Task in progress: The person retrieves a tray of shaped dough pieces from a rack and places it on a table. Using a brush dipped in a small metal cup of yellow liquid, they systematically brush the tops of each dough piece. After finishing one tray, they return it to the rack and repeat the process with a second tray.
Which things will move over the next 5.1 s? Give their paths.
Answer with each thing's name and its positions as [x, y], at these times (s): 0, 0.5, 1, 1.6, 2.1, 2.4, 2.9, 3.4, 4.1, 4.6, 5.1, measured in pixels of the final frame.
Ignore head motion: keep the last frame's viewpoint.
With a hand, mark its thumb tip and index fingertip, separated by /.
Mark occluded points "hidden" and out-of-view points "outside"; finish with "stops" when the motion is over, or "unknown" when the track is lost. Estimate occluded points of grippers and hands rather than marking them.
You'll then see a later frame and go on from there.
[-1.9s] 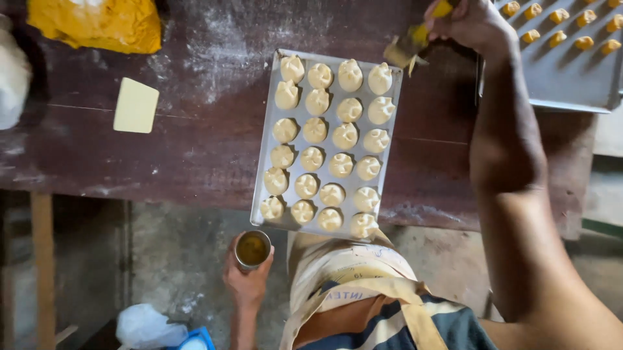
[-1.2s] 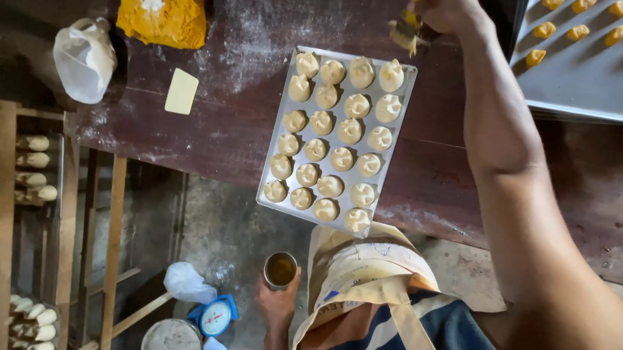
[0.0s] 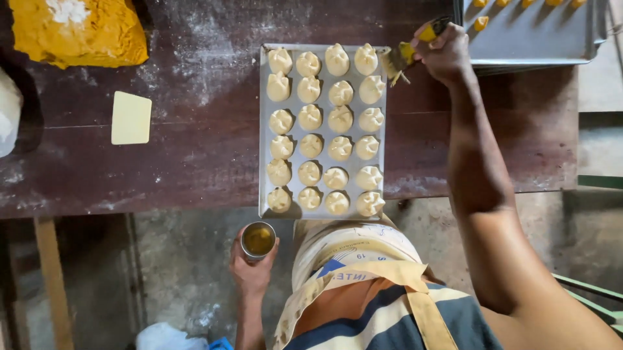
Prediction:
yellow-handled brush: [413, 47] [396, 49] [390, 54] [372, 46] [386, 62] [391, 86] [387, 84] [413, 87] [401, 125] [399, 116] [403, 126]
small metal cup: [258, 240] [320, 258] [302, 264] [240, 269] [242, 264] [275, 266] [320, 283] [285, 284] [234, 273] [260, 273] [301, 287]
left hand: [277, 241]/[249, 228] [337, 253]/[310, 245] [320, 260]/[292, 255] [260, 267]/[233, 258] [260, 263]/[234, 253] [293, 264]/[266, 256] [337, 278]/[310, 273] [303, 281]/[276, 275] [250, 277]/[227, 259] [278, 277]/[252, 260] [317, 286]/[291, 275]
right hand: [413, 46]/[411, 45] [398, 48]/[399, 42] [390, 49]/[394, 44] [375, 36]/[380, 36] [387, 58]/[386, 56] [396, 81]/[396, 78] [384, 80]/[392, 70] [409, 89]/[414, 86] [404, 120]/[401, 118] [397, 116]/[395, 111] [402, 125]/[406, 121]

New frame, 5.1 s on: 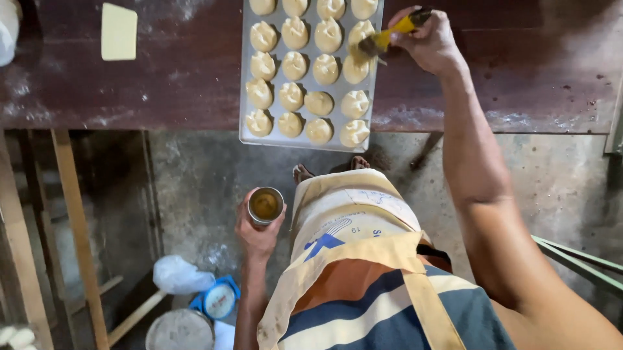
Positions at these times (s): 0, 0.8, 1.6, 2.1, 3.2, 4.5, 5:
yellow-handled brush: [387, 36] [387, 64] [392, 97] [379, 94] [379, 123] [384, 95] [524, 62]
small metal cup: [266, 205] [255, 229] [223, 235] [269, 236] [229, 222] [330, 220] [412, 148]
left hand: [284, 207]/[256, 193] [274, 230]/[247, 215] [241, 237]/[215, 221] [287, 237]/[261, 224] [244, 228]/[223, 207] [344, 219]/[319, 208] [422, 158]/[403, 129]
right hand: [387, 35]/[392, 29] [384, 58]/[386, 54] [393, 95]/[394, 90] [379, 97]/[381, 92] [381, 125]/[382, 120] [381, 100]/[381, 93] [521, 63]/[533, 49]

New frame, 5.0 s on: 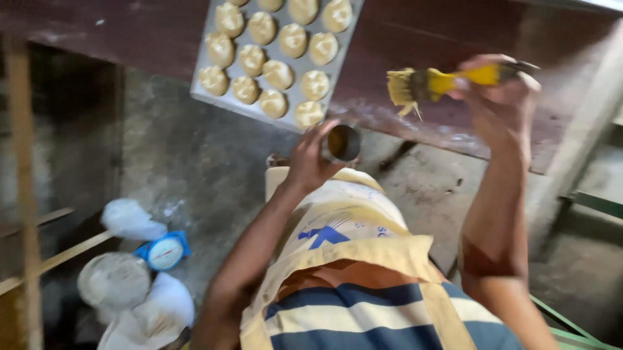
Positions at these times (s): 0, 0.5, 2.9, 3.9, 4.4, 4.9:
yellow-handled brush: [453, 81] [498, 96] hidden hidden hidden hidden
small metal cup: [342, 143] [463, 104] hidden hidden hidden hidden
metal tray of shaped dough buns: [277, 51] [277, 51] [166, 78] outside outside outside
left hand: [349, 155]/[336, 122] [454, 118]/[465, 83] [173, 159]/[191, 164] outside outside outside
right hand: [449, 81]/[464, 70] [495, 94]/[505, 80] unknown

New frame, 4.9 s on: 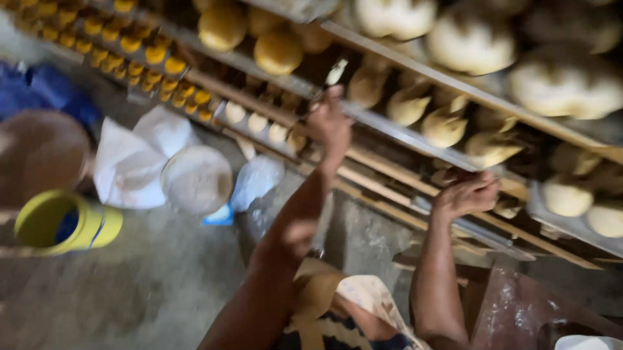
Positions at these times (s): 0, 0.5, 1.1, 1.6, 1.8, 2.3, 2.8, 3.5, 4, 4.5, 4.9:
metal tray of shaped dough buns: [426, 117] [352, 92] [352, 92] [352, 92] hidden hidden hidden hidden hidden hidden hidden
metal tray of shaped dough buns: [261, 119] [261, 119] [260, 124] [266, 192] [294, 269] outside outside outside stops
left hand: [331, 91]/[343, 107] [204, 128]/[206, 134] [215, 102]/[212, 104] [203, 180]/[207, 188] [223, 230]/[231, 233] outside outside outside outside outside outside
right hand: [494, 175]/[476, 176] [308, 191]/[307, 187] [293, 157]/[297, 152] [276, 277]/[280, 262] outside/[275, 347] outside outside outside outside outside outside

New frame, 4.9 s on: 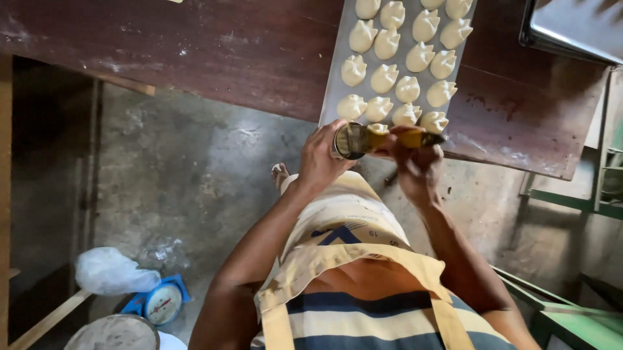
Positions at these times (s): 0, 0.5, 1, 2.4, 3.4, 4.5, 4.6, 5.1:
yellow-handled brush: [385, 140] [383, 140] [429, 137] outside outside outside outside outside
small metal cup: [346, 142] [342, 144] [325, 128] [265, 130] [238, 133] [288, 163] [289, 160] [241, 153]
left hand: [357, 155]/[347, 121] [345, 156]/[342, 124] [332, 146]/[320, 114] [282, 138]/[249, 125] [258, 138]/[226, 132] [300, 161]/[269, 165] [301, 160]/[269, 162] [261, 153]/[227, 152]
right hand: [390, 135]/[392, 131] [394, 140]/[393, 144] [445, 143]/[441, 147] outside outside outside outside outside

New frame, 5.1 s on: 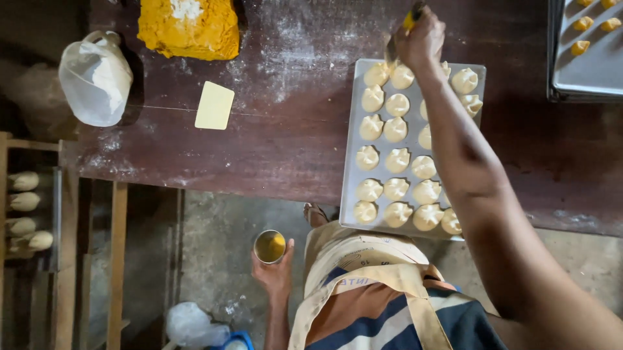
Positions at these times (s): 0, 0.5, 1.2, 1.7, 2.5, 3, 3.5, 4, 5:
yellow-handled brush: [403, 31] [401, 51] [383, 70] [388, 70] [391, 108] [398, 101] [376, 110] [389, 125] [387, 136]
small metal cup: [270, 247] [229, 232] [251, 242] [276, 250] [239, 225] [291, 272] [308, 296] [262, 287] [289, 272]
left hand: [289, 240]/[263, 241] [248, 229]/[225, 225] [269, 237]/[248, 238] [294, 246]/[270, 244] [259, 226]/[234, 218] [310, 264]/[282, 266] [326, 288]/[299, 289] [281, 282]/[257, 279] [307, 269]/[281, 261]
right hand: [405, 27]/[410, 20] [405, 38]/[414, 36] [381, 70]/[384, 65] [389, 67]/[389, 61] [393, 106]/[395, 107] [392, 103]/[401, 101] [375, 116]/[382, 114] [387, 130]/[390, 126] [385, 140]/[393, 124]

